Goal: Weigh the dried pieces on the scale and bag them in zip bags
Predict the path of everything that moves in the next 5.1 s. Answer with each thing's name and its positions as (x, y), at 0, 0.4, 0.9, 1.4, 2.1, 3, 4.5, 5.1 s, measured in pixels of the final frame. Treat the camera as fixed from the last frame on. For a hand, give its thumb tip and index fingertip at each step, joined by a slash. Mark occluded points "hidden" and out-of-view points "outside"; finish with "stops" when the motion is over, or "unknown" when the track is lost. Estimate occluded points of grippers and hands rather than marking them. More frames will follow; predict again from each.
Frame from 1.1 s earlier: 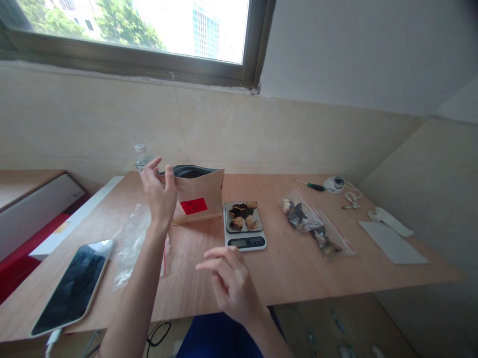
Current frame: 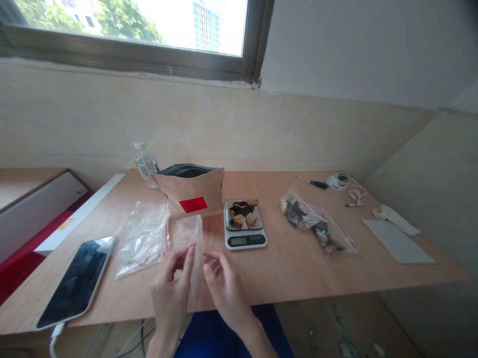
clear zip bag with red seal: (188, 251) (218, 254) (215, 251) (219, 251) (215, 254) (218, 254) (215, 255) (210, 248)
tan dried peel pieces: (252, 221) (252, 221) (255, 221) (238, 225) hidden hidden hidden hidden
tan and dark dried peel pieces: (238, 221) (238, 221) (238, 221) (239, 219) (240, 217) (222, 234) hidden hidden
dark dried peel pieces: (238, 208) (238, 208) (238, 208) (238, 208) (238, 208) (238, 208) (212, 242) hidden
left hand: (193, 252)/(191, 249) (199, 252)/(200, 254) (204, 237)/(205, 245) (211, 236)/(211, 245) (204, 239)/(205, 251) (206, 235)/(208, 243) (200, 233)/(200, 244) (194, 236)/(196, 242)
right hand: (208, 266)/(205, 256) (237, 242)/(233, 249) (252, 223)/(258, 219) (238, 230)/(242, 224) (237, 222)/(241, 211) (221, 239)/(218, 223) (218, 238)/(214, 239) (246, 207)/(238, 202)

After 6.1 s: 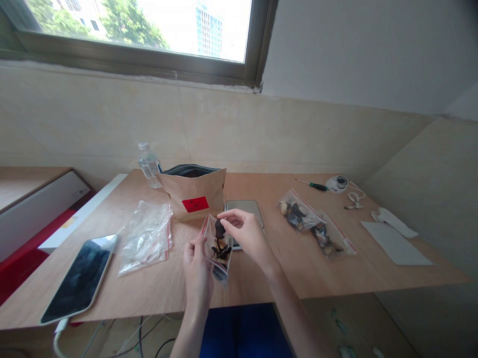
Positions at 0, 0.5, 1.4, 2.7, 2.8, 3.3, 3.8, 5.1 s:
clear zip bag with red seal: (217, 253) (210, 247) (235, 254) (241, 252) (240, 252) (241, 253) (242, 255) (244, 256)
left hand: (206, 234)/(203, 243) (199, 236)/(197, 234) (218, 241)/(221, 238) (219, 240)/(218, 240) (219, 240)/(218, 240) (218, 240)/(218, 241) (221, 240)/(220, 242) (225, 243)/(223, 243)
right hand: (221, 221)/(216, 219) (217, 256)/(222, 222) (254, 240)/(242, 231) (268, 239)/(263, 241) stops

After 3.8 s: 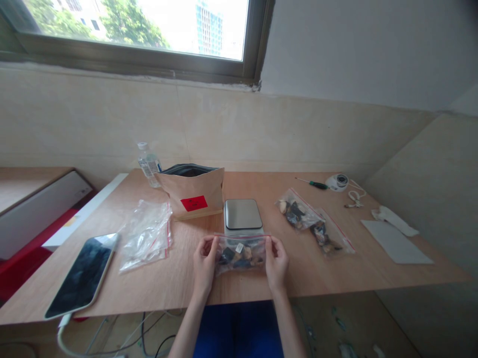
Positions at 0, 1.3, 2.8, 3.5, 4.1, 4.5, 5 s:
left hand: (219, 239)/(219, 241) (223, 241)/(222, 241) (230, 245)/(231, 244) (232, 246)/(232, 245) (234, 248)/(235, 249) (233, 249)/(233, 251) (235, 249)/(236, 249)
right hand: (268, 239)/(264, 240) (265, 239)/(262, 241) (254, 243)/(253, 242) (256, 243)/(255, 243) (250, 246)/(249, 249) (248, 247)/(247, 251) (244, 247)/(243, 249)

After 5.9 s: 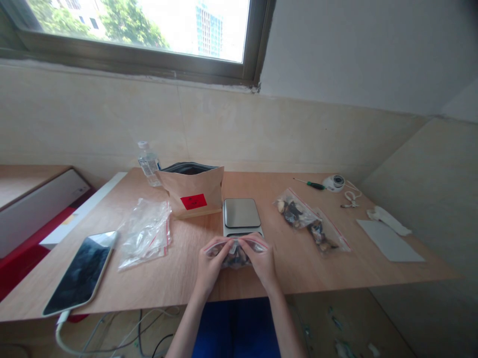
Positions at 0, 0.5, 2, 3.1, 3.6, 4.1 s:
brown paper pouch with red label: (192, 190) (192, 190) (192, 190) (202, 220) stops
clear zip bag with red seal: (236, 254) (239, 255) (312, 234) (312, 240) stops
left hand: (232, 243)/(234, 244) (220, 238)/(231, 247) (166, 180)/(163, 166) (194, 241)/(197, 233) (202, 245)/(207, 237) (200, 243)/(203, 236)
right hand: (241, 240)/(238, 242) (254, 238)/(247, 239) (299, 235)/(318, 230) (192, 243)/(185, 241) unknown

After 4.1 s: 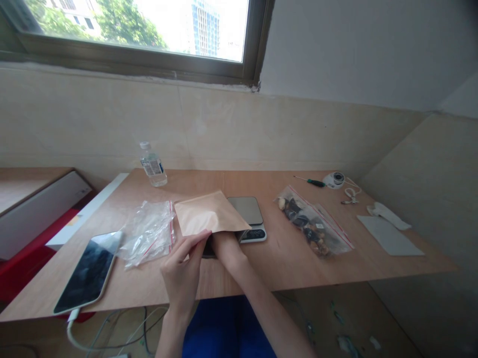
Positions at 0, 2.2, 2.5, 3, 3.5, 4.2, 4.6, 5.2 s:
small handful of dried peel: hidden hidden hidden (204, 243) (257, 226) (245, 213) (245, 211) (240, 210)
left hand: (206, 240)/(208, 233) (199, 237)/(199, 230) (198, 238)/(198, 231) (198, 236)/(198, 229) (196, 230)/(195, 224) stops
right hand: (205, 225)/(196, 217) (185, 224)/(187, 213) (194, 227)/(192, 212) (209, 240)/(197, 236) (253, 228)/(249, 223) (246, 213)/(238, 210) (247, 210)/(241, 207) (244, 210)/(240, 206)

